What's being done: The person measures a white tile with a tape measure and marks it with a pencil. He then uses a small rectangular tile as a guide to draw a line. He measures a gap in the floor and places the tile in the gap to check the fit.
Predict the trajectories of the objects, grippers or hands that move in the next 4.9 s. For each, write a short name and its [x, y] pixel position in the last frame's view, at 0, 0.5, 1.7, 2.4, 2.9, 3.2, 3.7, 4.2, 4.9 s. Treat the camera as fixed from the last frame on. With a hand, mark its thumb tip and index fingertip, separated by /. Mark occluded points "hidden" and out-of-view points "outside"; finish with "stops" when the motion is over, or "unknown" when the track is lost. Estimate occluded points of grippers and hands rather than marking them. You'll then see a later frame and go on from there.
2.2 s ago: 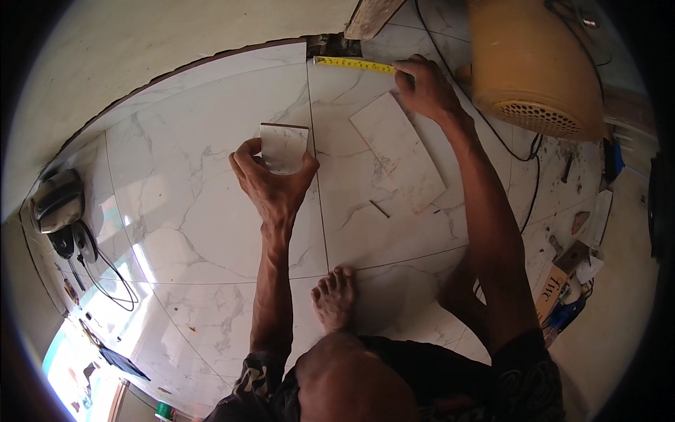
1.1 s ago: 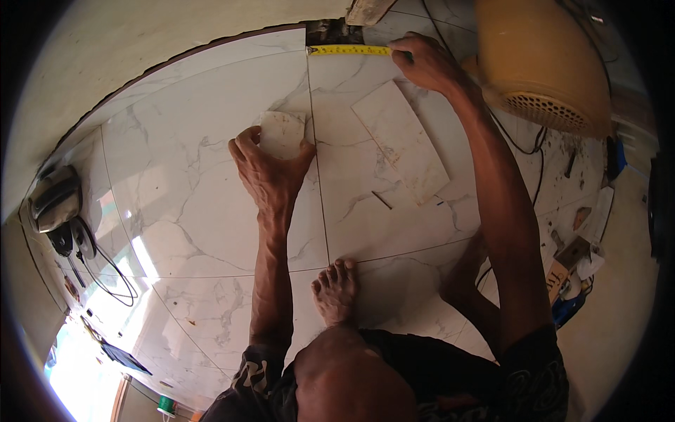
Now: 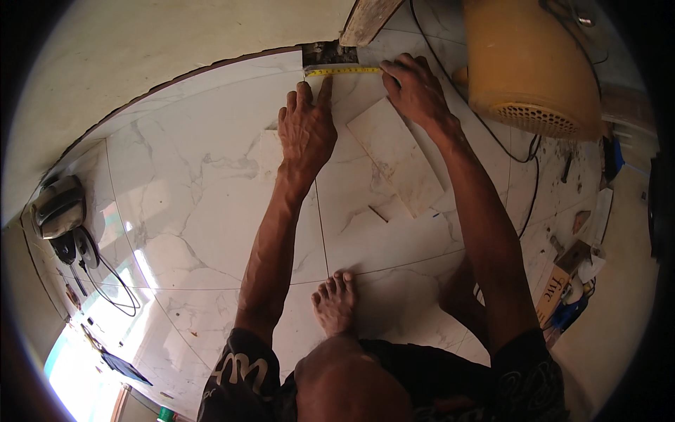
teal tape measure with yellow blade: [399, 78] [408, 77] [419, 60] [420, 61] [416, 58] [415, 58] [415, 57] [415, 57] [421, 71]
left hand: [327, 105]/[327, 79] [317, 89]/[310, 79] [304, 57]/[292, 52] [303, 59]/[293, 52] [308, 53]/[299, 46] [307, 54]/[298, 48] [307, 52]/[298, 47] [285, 85]/[274, 68] [303, 164]/[257, 145]
right hand: [389, 77]/[385, 64] [395, 73]/[391, 63] [405, 55]/[400, 45] [405, 55]/[402, 46] [397, 50]/[400, 42] [397, 50]/[398, 41] [398, 49]/[397, 42] [397, 50]/[395, 43] [403, 63]/[401, 58]

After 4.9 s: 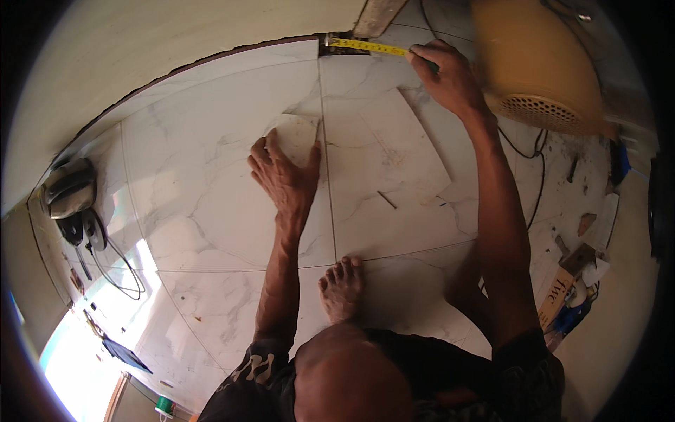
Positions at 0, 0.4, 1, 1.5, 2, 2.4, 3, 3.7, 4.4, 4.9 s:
small white tile piece: [295, 137] [303, 135] [310, 150] [318, 167] [323, 155] [327, 159] [332, 157] [331, 145] [323, 91] [330, 95]
teal tape measure with yellow blade: [430, 64] [443, 90] [434, 149] [429, 166] [442, 171] [445, 175] [426, 172] [428, 72] [451, 161] [448, 167]
left hand: [316, 151]/[273, 130] [317, 144]/[280, 125] [291, 142]/[307, 134] [298, 144]/[310, 151] [329, 157]/[319, 144] [325, 153]/[321, 147] [326, 149]/[325, 144] [335, 150]/[314, 125] [316, 98]/[307, 83] [320, 99]/[323, 82]
right hand: [413, 57]/[411, 52] [425, 80]/[424, 73] [419, 138]/[421, 135] [411, 153]/[412, 150] [429, 154]/[430, 151] [430, 158]/[430, 155] [415, 153]/[413, 154] [415, 64]/[413, 55] [438, 150]/[440, 142] [435, 155]/[447, 142]

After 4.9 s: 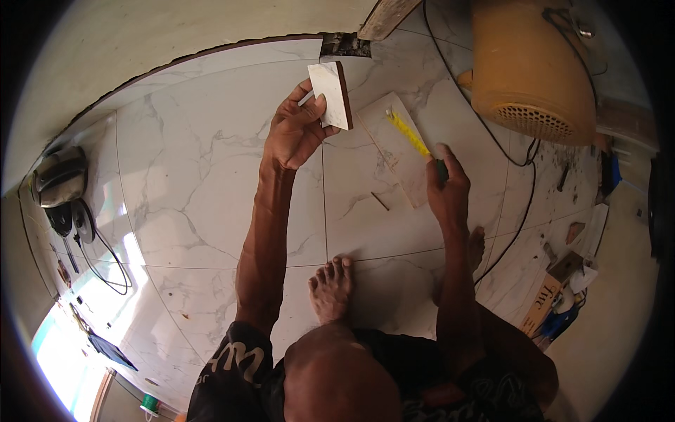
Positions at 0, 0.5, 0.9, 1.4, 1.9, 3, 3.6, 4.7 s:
small white tile piece: [331, 95] [350, 104] [361, 89] [355, 55] [357, 56] [358, 85] [371, 95] [350, 55]
teal tape measure with yellow blade: [441, 171] [421, 176] [425, 185] stops
left hand: [320, 99]/[323, 81] [337, 113]/[334, 92] [348, 96]/[345, 77] [326, 77]/[317, 69] [336, 73]/[325, 60] [346, 93]/[340, 75] [358, 130]/[355, 100] [331, 72]/[325, 63]
right hand: [429, 159]/[440, 147] [403, 171]/[431, 147] [375, 101]/[388, 80] [373, 58]/[373, 47] [376, 59]/[373, 50] [367, 92]/[371, 66] [390, 88]/[371, 88] [364, 57]/[361, 52]

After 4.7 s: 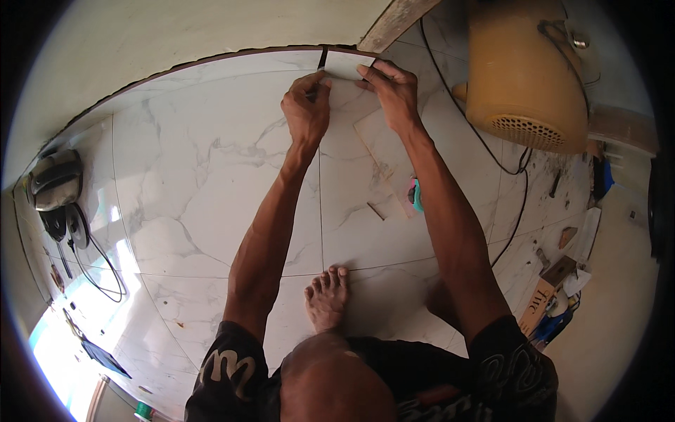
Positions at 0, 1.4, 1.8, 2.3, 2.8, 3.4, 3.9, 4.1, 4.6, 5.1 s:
small white tile piece: [347, 65] [341, 65] [358, 76] [337, 182] [336, 173] [338, 176] [332, 184] stops
teal tape measure with yellow blade: [417, 195] [417, 195] [417, 195] [417, 195] [417, 195] [416, 189] [365, 218] [392, 187] [403, 171] [399, 175]
left hand: [328, 83]/[321, 73] [325, 84]/[317, 73] [325, 83]/[315, 76] [323, 176]/[314, 171] [322, 170]/[314, 161] [340, 201]/[332, 154] [342, 211]/[338, 201] [322, 177]/[321, 171] [309, 162]/[310, 156] [324, 171]/[331, 156]
right hand: [360, 68]/[358, 62] [355, 66]/[351, 63] [371, 74]/[365, 73] [348, 170]/[353, 168] [349, 169]/[353, 164] [401, 201]/[415, 172] [356, 237]/[357, 201] [379, 204]/[383, 169] [392, 185]/[388, 155] [388, 187]/[383, 159]

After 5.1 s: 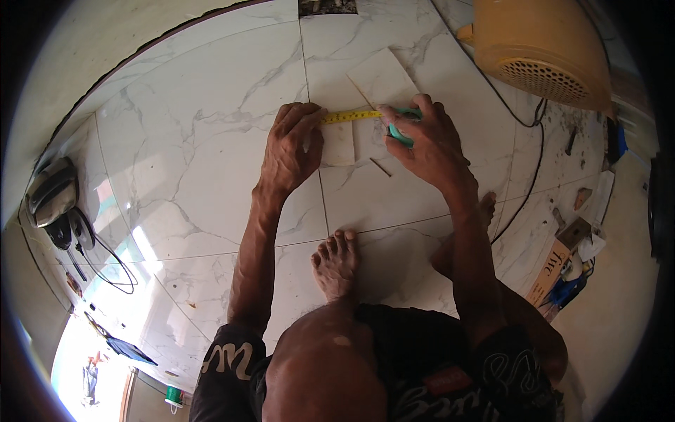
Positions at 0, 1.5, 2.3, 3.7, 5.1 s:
teal tape measure with yellow blade: [404, 126] [391, 141] [395, 135] stops
short dark pencil: [381, 167] hidden [378, 163] [334, 137] [331, 134]
left hand: [320, 127]/[326, 110] [310, 144]/[321, 129] [313, 142]/[319, 132] [314, 128]/[319, 122] [309, 128]/[318, 124]
right hand: [393, 140]/[385, 110] [374, 147]/[376, 119] [380, 180]/[386, 166] [334, 153]/[336, 137] [329, 154]/[332, 149]

